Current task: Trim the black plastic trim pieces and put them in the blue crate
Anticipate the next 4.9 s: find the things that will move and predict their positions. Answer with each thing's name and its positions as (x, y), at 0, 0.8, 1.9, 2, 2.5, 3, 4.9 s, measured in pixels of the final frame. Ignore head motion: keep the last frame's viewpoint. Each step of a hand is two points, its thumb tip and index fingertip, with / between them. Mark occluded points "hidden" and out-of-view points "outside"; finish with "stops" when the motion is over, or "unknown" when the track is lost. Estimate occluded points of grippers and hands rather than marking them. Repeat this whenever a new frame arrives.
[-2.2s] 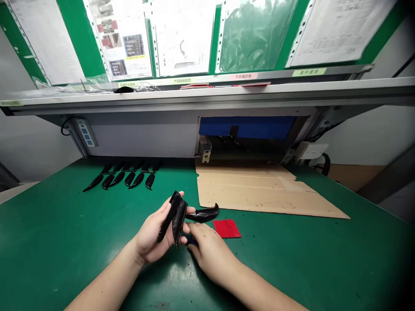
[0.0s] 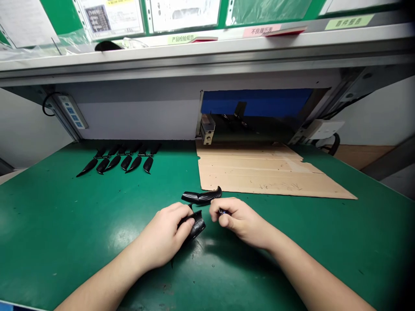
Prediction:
blue utility knife: (224, 213) (240, 201) (221, 216) (222, 217) (222, 217) (222, 215) hidden
left hand: (194, 218)/(194, 227) (191, 208)/(192, 216) (194, 210)/(198, 215) (196, 211)/(201, 216) stops
right hand: (216, 221)/(213, 223) (194, 221)/(205, 210) (205, 212)/(208, 222) (207, 211)/(212, 222) (208, 213)/(209, 222) (212, 215)/(215, 220) unknown

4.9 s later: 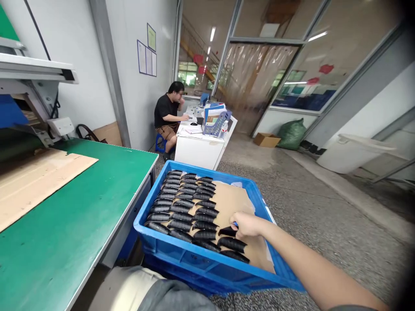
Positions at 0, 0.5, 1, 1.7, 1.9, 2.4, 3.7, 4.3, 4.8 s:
blue utility knife: (236, 225) (228, 205) (64, 177) outside outside outside outside outside outside
pair of small black trim pieces: (228, 232) (227, 222) hidden hidden hidden hidden hidden hidden hidden
right hand: (229, 231)/(238, 230) (224, 218)/(225, 211) (32, 173)/(54, 183) outside unknown

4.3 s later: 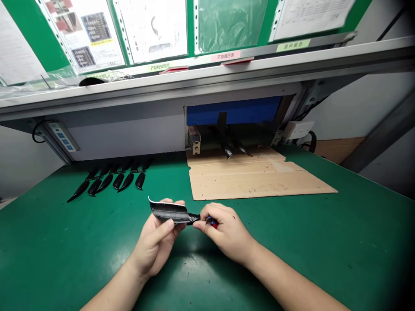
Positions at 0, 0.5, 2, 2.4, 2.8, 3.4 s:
blue utility knife: (211, 222) (226, 210) (229, 213) (235, 216) (212, 227) (207, 233)
long curved black trim piece: (169, 212) (153, 203) (152, 220) (152, 224) (154, 223) (169, 219)
long curved black trim piece: (193, 219) (185, 225) (174, 212) (175, 217) (176, 217) (171, 214)
left hand: (172, 217)/(170, 201) (169, 207)/(164, 200) (173, 219)/(169, 202) (174, 224)/(170, 205) (172, 220)/(169, 203) (165, 216)/(178, 204)
right hand: (195, 220)/(203, 223) (203, 215)/(195, 215) (195, 222)/(202, 223) (193, 220)/(205, 226) (200, 229)/(209, 234) (194, 227)/(188, 228)

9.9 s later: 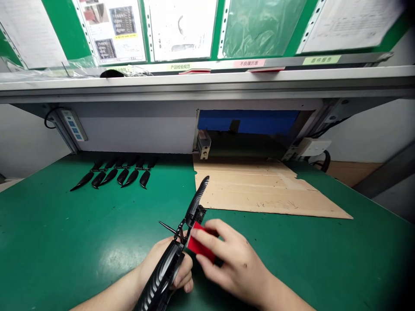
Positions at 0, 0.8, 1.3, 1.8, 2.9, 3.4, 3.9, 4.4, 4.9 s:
red square pad: (203, 241) (219, 217) (213, 238) (226, 214) (227, 233) stops
black plastic molding runner: (176, 232) (177, 238) (177, 251) (174, 245) (199, 283) (196, 264) (191, 219) (181, 215) (203, 288)
long ribbed black trim piece: (160, 278) (165, 283) (161, 293) (162, 294) hidden (175, 295) (213, 256) (156, 249) (168, 253)
long ribbed black trim piece: (197, 199) (196, 203) (202, 217) (202, 214) hidden (222, 238) (207, 247) (192, 256) (192, 256)
pair of small black trim pieces: hidden hidden hidden hidden hidden hidden (193, 213) (205, 217) (218, 221)
left hand: (184, 235)/(198, 245) (187, 231)/(201, 231) (189, 239)/(197, 252) (184, 228)/(191, 215) (213, 304)/(184, 293) (182, 235)/(167, 247) (187, 234)/(190, 244) (165, 206)/(160, 221) (189, 256)/(178, 273)
right hand: (206, 244)/(194, 226) (229, 224)/(213, 208) (226, 233)/(206, 232) (232, 218)/(218, 213) (213, 276)/(208, 273) (227, 221)/(224, 221) (206, 232)/(206, 218) (205, 295)/(198, 249) (222, 271)/(225, 276)

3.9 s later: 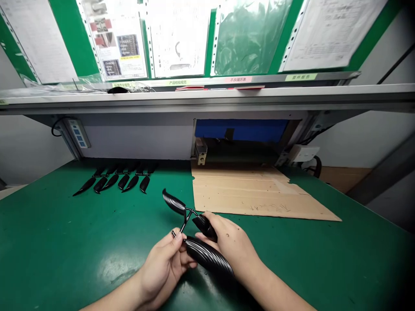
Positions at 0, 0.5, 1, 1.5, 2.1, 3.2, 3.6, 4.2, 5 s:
blue utility knife: (197, 245) (197, 245) (197, 245) (197, 245) (197, 245) (197, 245) (197, 245) (197, 245) (206, 228)
black plastic molding runner: (187, 219) (178, 215) (194, 277) (183, 212) (171, 222) outside hidden hidden hidden
long ribbed black trim piece: (207, 257) (154, 248) (165, 253) (175, 258) (184, 258) hidden hidden (206, 278) (206, 278)
long ribbed black trim piece: (203, 249) (189, 258) stops
pair of small black trim pieces: (189, 214) (200, 218) (212, 222) (225, 226) hidden hidden (186, 235) (174, 239) (177, 248)
left hand: (183, 232)/(186, 242) (164, 208)/(158, 222) (184, 251)/(175, 268) (168, 216)/(168, 227) (180, 231)/(183, 217) (65, 179)/(78, 178) (185, 239)/(191, 219) (174, 218)/(184, 213) (186, 236)/(186, 256)
right hand: (201, 234)/(201, 220) (199, 291)/(193, 249) (215, 268)/(217, 273) (203, 226)/(214, 224) (194, 248)/(184, 240) unknown

